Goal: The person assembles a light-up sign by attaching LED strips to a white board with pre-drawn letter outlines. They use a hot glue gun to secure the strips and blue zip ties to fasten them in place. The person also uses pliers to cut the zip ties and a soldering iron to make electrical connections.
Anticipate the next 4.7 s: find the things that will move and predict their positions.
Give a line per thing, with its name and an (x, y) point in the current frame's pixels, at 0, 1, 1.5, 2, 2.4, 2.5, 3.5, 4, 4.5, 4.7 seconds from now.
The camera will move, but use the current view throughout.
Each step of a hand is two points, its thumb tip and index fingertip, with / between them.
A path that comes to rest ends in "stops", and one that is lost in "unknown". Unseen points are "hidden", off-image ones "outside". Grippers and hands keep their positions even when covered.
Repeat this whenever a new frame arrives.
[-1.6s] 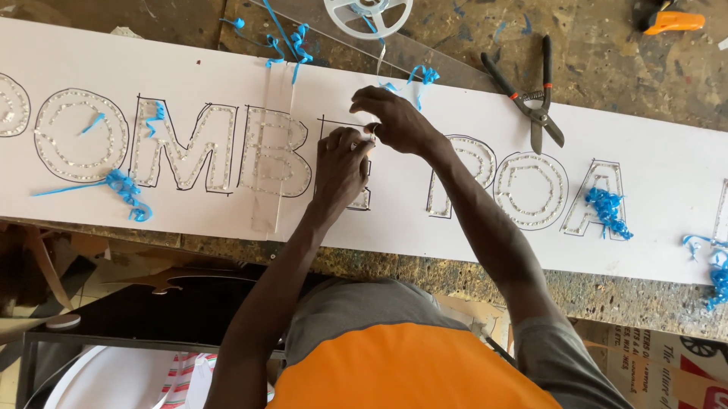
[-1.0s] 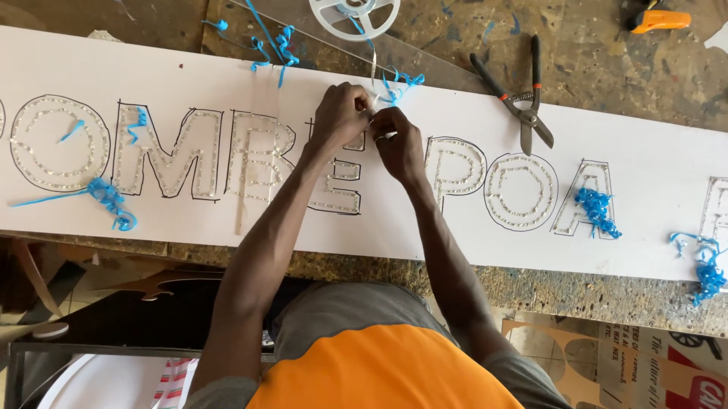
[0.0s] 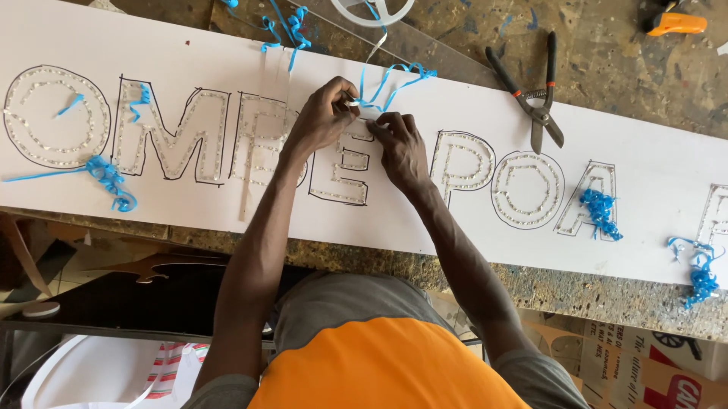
white LED strip: (357, 108) (323, 105) (331, 92) (324, 111) (324, 120) (322, 129) (328, 116) stops
long curly blue backing ribbon: (389, 84) (303, 62) (308, 56) (262, 81) (227, 93) (243, 102) stops
white plastic reel: (373, 2) (373, 2) (373, 2) outside hidden hidden hidden hidden hidden hidden
left hand: (351, 115)/(357, 97) (305, 95)/(296, 71) (322, 24)/(331, 27) (220, 80)/(241, 87) (205, 77)/(157, 48) (218, 78)/(181, 43) (301, 119)/(317, 117) (299, 116)/(313, 113) (308, 128)/(318, 121) (314, 137)/(323, 124)
right hand: (388, 133)/(368, 128) (392, 140)/(362, 121) (388, 134)/(362, 119) (388, 143)/(364, 126) (388, 143)/(363, 123) (385, 144)/(362, 124) (384, 145)/(356, 127) (365, 137)/(335, 122) (360, 138)/(330, 120) (359, 139)/(330, 119)

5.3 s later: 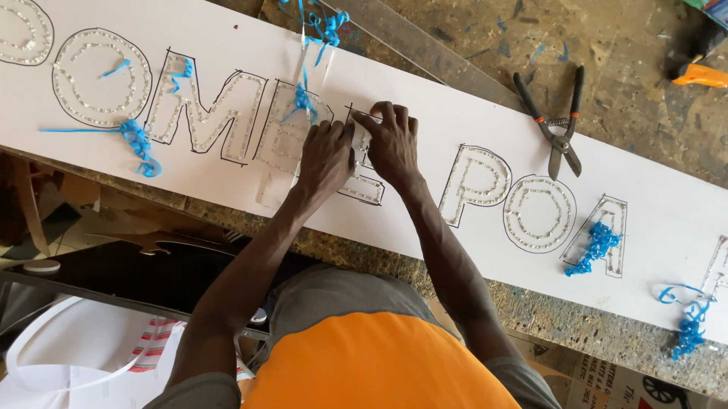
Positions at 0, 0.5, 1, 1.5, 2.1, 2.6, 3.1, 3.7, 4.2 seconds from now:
white LED strip: (350, 120) (345, 130) (333, 173) (335, 145) (334, 160) (317, 153) (327, 173) (331, 160) (329, 164)
long curly blue backing ribbon: (303, 99) (303, 99) (303, 99) (303, 99) (312, 177) (311, 198) (302, 256) (347, 239) (347, 239)
left hand: (347, 147)/(353, 123) (340, 147)/(344, 149) (322, 209)/(325, 210) (319, 144)/(343, 101) (321, 192)/(312, 162) (304, 160)/(308, 150) (325, 186)/(323, 179) (326, 189)/(329, 179) (332, 189)/(330, 187)
right hand: (380, 139)/(355, 119) (379, 139)/(350, 120) (371, 141)/(345, 123) (344, 150)/(321, 131) (358, 178)/(346, 151) (324, 191)/(316, 193) (322, 249)/(299, 246) (372, 148)/(348, 123) (369, 149)/(346, 128)

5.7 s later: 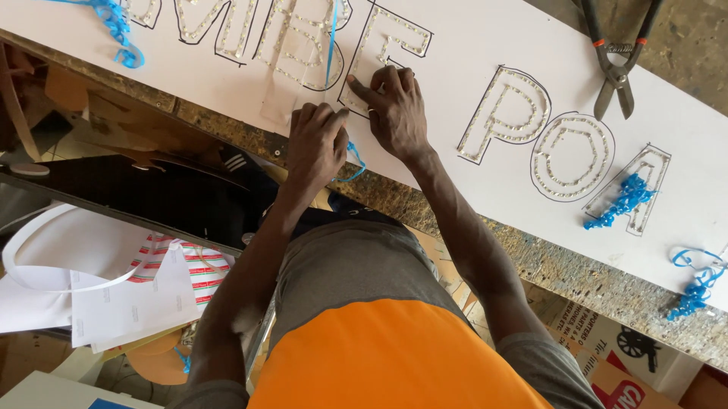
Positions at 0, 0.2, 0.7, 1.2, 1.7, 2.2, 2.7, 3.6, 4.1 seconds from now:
metal snips with black and orange handles: (615, 68) (615, 68) (615, 68) (615, 68) (615, 68) (613, 60) (511, 63) (379, 68) (405, 114)
white LED strip: (339, 102) (340, 102) (342, 106) (347, 50) (353, 57) (353, 57) (353, 57) (353, 57) (342, 96)
left hand: (342, 125)/(348, 110) (342, 127)/(347, 112) (344, 127)/(345, 121) (409, 122)/(403, 120) (525, 123)/(571, 105) (524, 75)/(601, 19) (498, 68)/(504, 42) (356, 73)/(370, 44) (334, 125)/(328, 114)
right hand: (378, 97)/(350, 75) (379, 96)/(351, 82) (375, 102)/(349, 106) (405, 133)/(399, 100) (559, 106)/(591, 82) (620, 59)/(688, 16) (531, 65)/(532, 36) (379, 134)/(368, 73) (412, 169)/(398, 120)

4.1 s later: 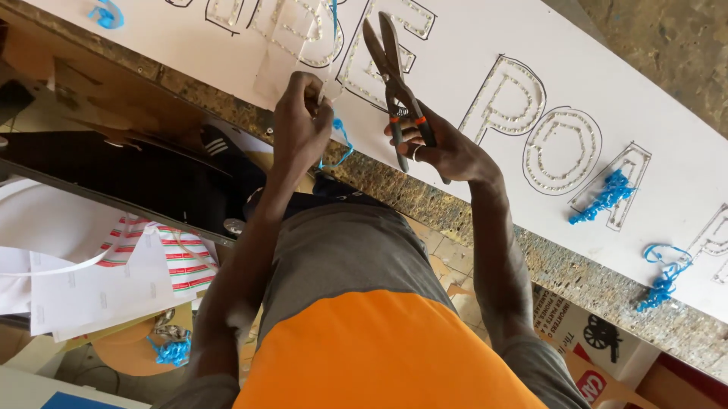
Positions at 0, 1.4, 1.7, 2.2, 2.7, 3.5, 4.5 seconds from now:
metal snips with black and orange handles: (399, 97) (397, 123) (398, 120) (404, 112) (404, 107) (398, 102) (393, 101)
white LED strip: (334, 74) (328, 78) (326, 71) (323, 61) (323, 61) (338, 69) (336, 71)
long curly blue backing ribbon: (341, 142) (341, 142) (341, 142) (356, 104) (352, 109) (348, 120) (346, 120)
left hand: (325, 104)/(319, 92) (330, 104)/(338, 105) (326, 98)/(338, 100) (328, 91)/(344, 81) (344, 78)/(340, 75) (342, 69)/(342, 73) (337, 73)/(337, 71)
right hand: (404, 153)/(392, 102) (429, 154)/(425, 155) (420, 150)/(421, 155) (424, 142)/(423, 146) (422, 137)/(423, 140) (405, 128)/(420, 130) (402, 129)/(390, 104)

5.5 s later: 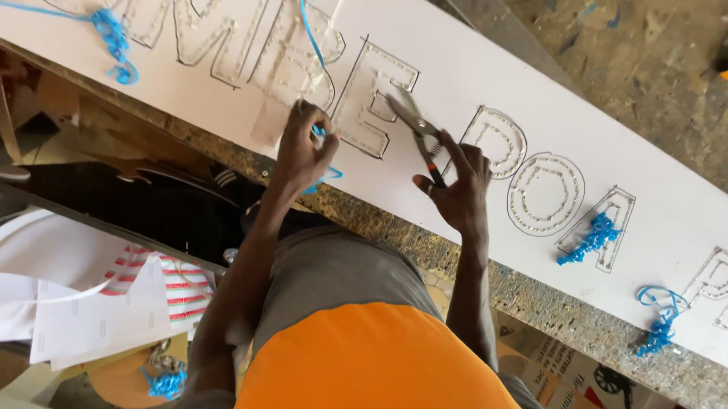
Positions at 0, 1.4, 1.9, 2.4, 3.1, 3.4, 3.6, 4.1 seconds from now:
metal snips with black and orange handles: (425, 134) (500, 135) stops
white LED strip: (315, 80) (320, 58) (331, 68) (328, 99) (319, 90) (317, 83) (314, 79) (333, 95)
long curly blue backing ribbon: (324, 174) (343, 193) (339, 190) stops
left hand: (336, 135)/(327, 131) (308, 99)/(341, 78) (301, 106)/(341, 67) (316, 121)/(332, 81) (308, 101)/(311, 64) (310, 96)/(314, 64) (306, 90)/(310, 58) (346, 125)/(348, 133)
right hand: (413, 182)/(444, 135) (401, 134)/(403, 109) (318, 146)/(335, 94) (322, 140)/(325, 131) (342, 130)/(333, 132) (344, 133)/(332, 137) (342, 138)/(332, 143) (357, 151)/(331, 137)

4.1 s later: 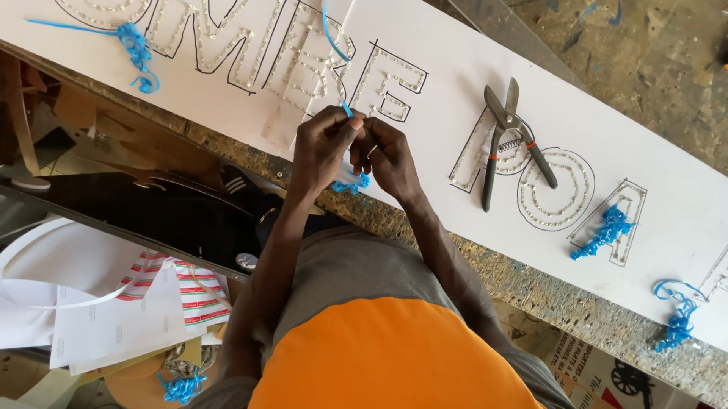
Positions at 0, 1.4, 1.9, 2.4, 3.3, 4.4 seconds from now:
white LED strip: (344, 97) (277, 35) (232, 37) (279, 3) stops
long curly blue backing ribbon: (353, 182) (427, 130) (548, 25) stops
blue ribbon tangle with straight tail: (134, 48) (134, 48) (134, 48) (134, 48) (200, 70) outside
small zigzag blue ribbon scrap: outside outside outside outside (275, 47) hidden
left hand: (359, 122)/(362, 131) (285, 82)/(289, 92) (244, 84)/(253, 102) (107, 102)/(100, 98) (176, 39)/(177, 17) outside
right hand: (370, 148)/(344, 135) (565, 83)/(542, 52) (411, 95)/(406, 85) outside (293, 54)/(271, 35) (463, 9)/(473, 3)

